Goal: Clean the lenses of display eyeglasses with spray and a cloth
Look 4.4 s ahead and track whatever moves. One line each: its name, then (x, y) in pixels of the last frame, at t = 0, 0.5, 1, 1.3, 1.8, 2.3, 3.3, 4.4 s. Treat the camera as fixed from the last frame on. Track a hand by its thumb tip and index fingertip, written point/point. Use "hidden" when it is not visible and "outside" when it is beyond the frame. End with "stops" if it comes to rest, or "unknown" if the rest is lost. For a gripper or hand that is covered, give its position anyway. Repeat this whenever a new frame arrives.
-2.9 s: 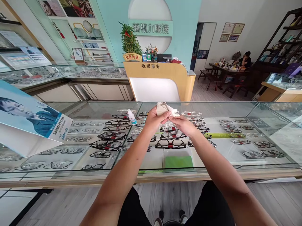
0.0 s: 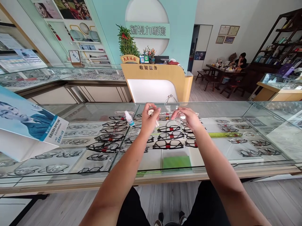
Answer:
clear-framed eyeglasses: (170, 107) (173, 117) (174, 116) (176, 115) (166, 68) (172, 72) (172, 71) (173, 69)
beige cleaning cloth: (153, 116) (161, 120) (160, 122) (157, 119) (132, 87) (139, 87) (143, 89) (142, 88)
left hand: (162, 108)/(156, 109) (176, 125)/(169, 106) (176, 126)/(170, 109) (172, 119)/(162, 105) (161, 82)/(129, 53) (166, 85)/(140, 52) (163, 84)/(141, 57) (164, 83)/(138, 53)
right hand: (176, 107)/(173, 118) (178, 115)/(179, 128) (178, 117)/(180, 128) (193, 99)/(184, 107) (178, 88)/(198, 46) (182, 85)/(197, 56) (183, 84)/(197, 55) (185, 83)/(202, 46)

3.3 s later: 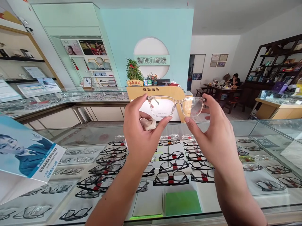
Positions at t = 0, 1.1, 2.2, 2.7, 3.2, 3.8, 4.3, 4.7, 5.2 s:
beige cleaning cloth: (148, 124) (147, 125) (145, 127) (147, 129) (141, 121) (142, 124) (147, 126) (147, 127) (147, 120)
left hand: (167, 117)/(147, 96) (169, 118)/(145, 95) (168, 118)/(143, 95) (171, 120)/(146, 97) (162, 115)/(140, 93) (166, 114)/(140, 92) (169, 118)/(144, 94) (170, 117)/(144, 93) (168, 115)/(146, 95)
right hand: (187, 118)/(199, 93) (190, 120)/(204, 88) (188, 119)/(202, 88) (186, 119)/(200, 89) (188, 118)/(200, 86) (188, 117)/(201, 86) (184, 118)/(190, 94) (181, 118)/(185, 100) (182, 118)/(194, 95)

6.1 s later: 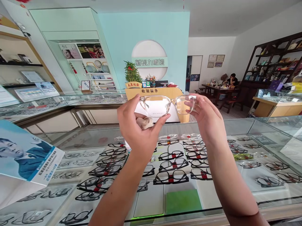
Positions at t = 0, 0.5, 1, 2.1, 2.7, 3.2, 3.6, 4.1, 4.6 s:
clear-framed eyeglasses: (170, 105) (172, 106) (168, 118) (170, 132) (169, 137) (169, 136) (169, 132) (168, 135) (179, 137)
beige cleaning cloth: (144, 122) (146, 122) (149, 131) (154, 139) (159, 141) (159, 141) (162, 143) (157, 139) (169, 139)
left hand: (166, 114)/(139, 95) (168, 115)/(140, 95) (167, 126)/(148, 113) (168, 137)/(155, 124) (173, 145)/(164, 128) (172, 143)/(164, 126) (172, 139)/(171, 139) (168, 135)/(166, 136) (170, 144)/(170, 144)
right hand: (199, 98)/(189, 96) (203, 99)/(196, 97) (193, 117)/(190, 114) (187, 129)/(184, 128) (176, 137)/(176, 141) (175, 139)/(174, 141) (173, 136)/(172, 138) (176, 137)/(173, 133) (191, 124)/(191, 131)

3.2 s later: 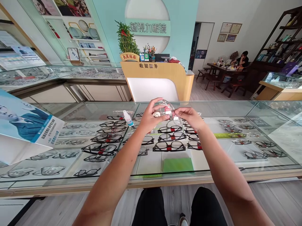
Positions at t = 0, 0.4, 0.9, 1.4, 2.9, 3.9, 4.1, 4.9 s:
clear-framed eyeglasses: (168, 110) (168, 106) (167, 109) (179, 113) (175, 113) (169, 113) stops
beige cleaning cloth: (157, 114) (160, 116) (154, 113) (167, 115) (167, 114) (158, 111) (156, 117) (157, 116)
left hand: (171, 117)/(162, 100) (170, 113)/(169, 113) (166, 109)/(164, 111) (168, 120)/(168, 120) (166, 119)/(166, 117) (168, 110)/(165, 110) (167, 112)/(163, 112) (169, 113)/(165, 113)
right hand: (174, 112)/(172, 115) (172, 110)/(170, 113) (174, 112)/(172, 107) (191, 101)/(190, 107) (178, 108)/(183, 112) (175, 111)/(180, 115) (173, 112)/(178, 116) (172, 112)/(173, 113)

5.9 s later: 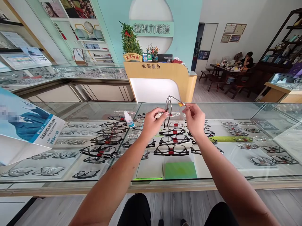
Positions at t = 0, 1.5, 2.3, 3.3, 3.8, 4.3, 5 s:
dark-framed eyeglasses with orange tag: (169, 111) (163, 107) (176, 109) (180, 108) (180, 107) (181, 107) (170, 113)
beige cleaning cloth: (158, 116) (155, 117) (152, 121) (148, 131) stops
small white spray bottle: (129, 119) (129, 119) (129, 119) (137, 113) (143, 109) (159, 113) (155, 115)
left hand: (168, 112)/(167, 114) (165, 108)/(162, 109) (154, 119)/(154, 112) (134, 119)/(124, 111) (142, 96)/(144, 96) (164, 108)/(164, 106) (151, 98)/(160, 115)
right hand: (185, 108)/(185, 106) (177, 115)/(176, 113) (171, 117)/(170, 114) (174, 115)/(173, 113) (175, 114)/(174, 112) (175, 114)/(173, 112) (169, 116)/(166, 124)

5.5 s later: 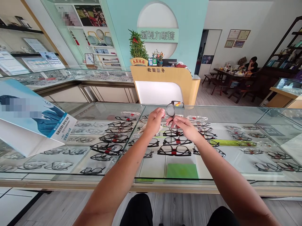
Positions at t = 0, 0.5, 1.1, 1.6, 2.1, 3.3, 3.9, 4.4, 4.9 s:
dark-framed eyeglasses with orange tag: (172, 116) (180, 110) (181, 111) (181, 111) (180, 110) (171, 117) (172, 117) (172, 121) (171, 123)
beige cleaning cloth: (143, 127) (143, 127) (143, 127) (143, 127) (143, 127) (160, 115) (165, 111) (171, 113) (168, 115)
small white spray bottle: (163, 114) (164, 118) (138, 105) (135, 117) stops
left hand: (163, 109)/(163, 117) (171, 115)/(167, 122) (143, 105)/(143, 108) (139, 118)/(135, 116) (151, 114)/(148, 116) (159, 103)/(158, 106) (166, 112)/(164, 105) (174, 115)/(168, 119) (169, 108)/(168, 118)
right hand: (173, 118)/(167, 125) (181, 110)/(174, 115) (182, 110)/(174, 113) (182, 110)/(174, 113) (182, 110)/(174, 114) (172, 118)/(167, 125) (173, 119)/(166, 125) (171, 120)/(166, 128) (169, 122)/(165, 133)

